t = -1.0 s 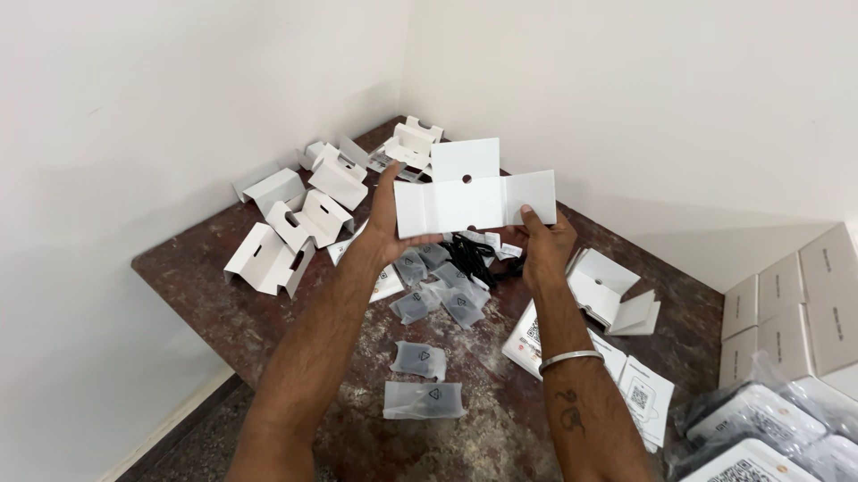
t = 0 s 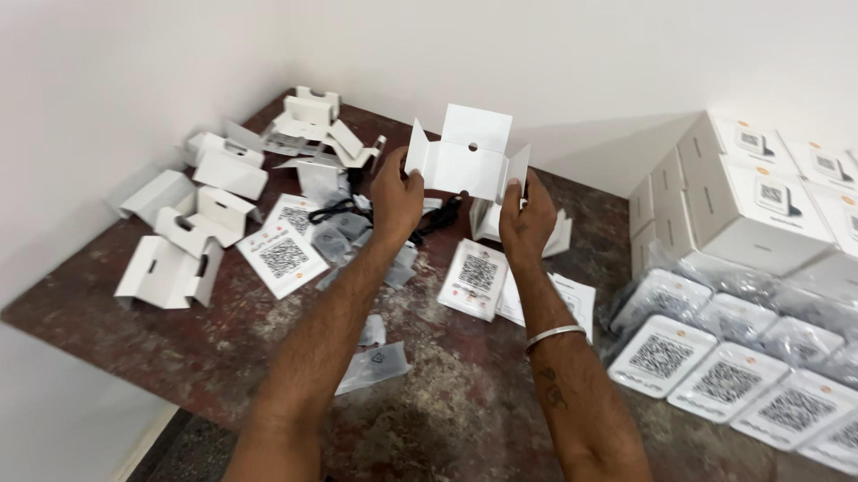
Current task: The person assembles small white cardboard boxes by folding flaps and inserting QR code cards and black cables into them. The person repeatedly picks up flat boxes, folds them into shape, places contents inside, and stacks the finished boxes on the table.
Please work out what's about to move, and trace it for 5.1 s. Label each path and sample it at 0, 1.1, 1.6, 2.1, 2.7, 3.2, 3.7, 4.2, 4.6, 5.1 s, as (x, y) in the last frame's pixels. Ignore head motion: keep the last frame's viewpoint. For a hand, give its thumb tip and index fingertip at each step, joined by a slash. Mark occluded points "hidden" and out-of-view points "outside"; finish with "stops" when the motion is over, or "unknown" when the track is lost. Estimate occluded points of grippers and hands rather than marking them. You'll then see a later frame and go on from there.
white cardboard insert with round hole: (469, 163) (537, 209) (528, 217) (517, 225) (512, 232) (509, 233) (511, 233) (510, 227) stops
left hand: (415, 173)/(407, 151) (503, 206)/(505, 174) (502, 215)/(506, 186) (493, 227)/(498, 199) (486, 228)/(490, 202) (475, 231)/(476, 203) (479, 233)/(484, 208) (465, 232)/(470, 211) (434, 216)/(431, 217) (328, 205)/(328, 199)
right hand: (516, 180)/(522, 167) (575, 228)/(589, 208) (560, 234)/(572, 214) (550, 244)/(557, 225) (544, 249)/(551, 231) (538, 254)/(549, 231) (543, 249)/(553, 230) (513, 237)/(518, 222) (458, 214)/(460, 213) (365, 208)/(369, 191)

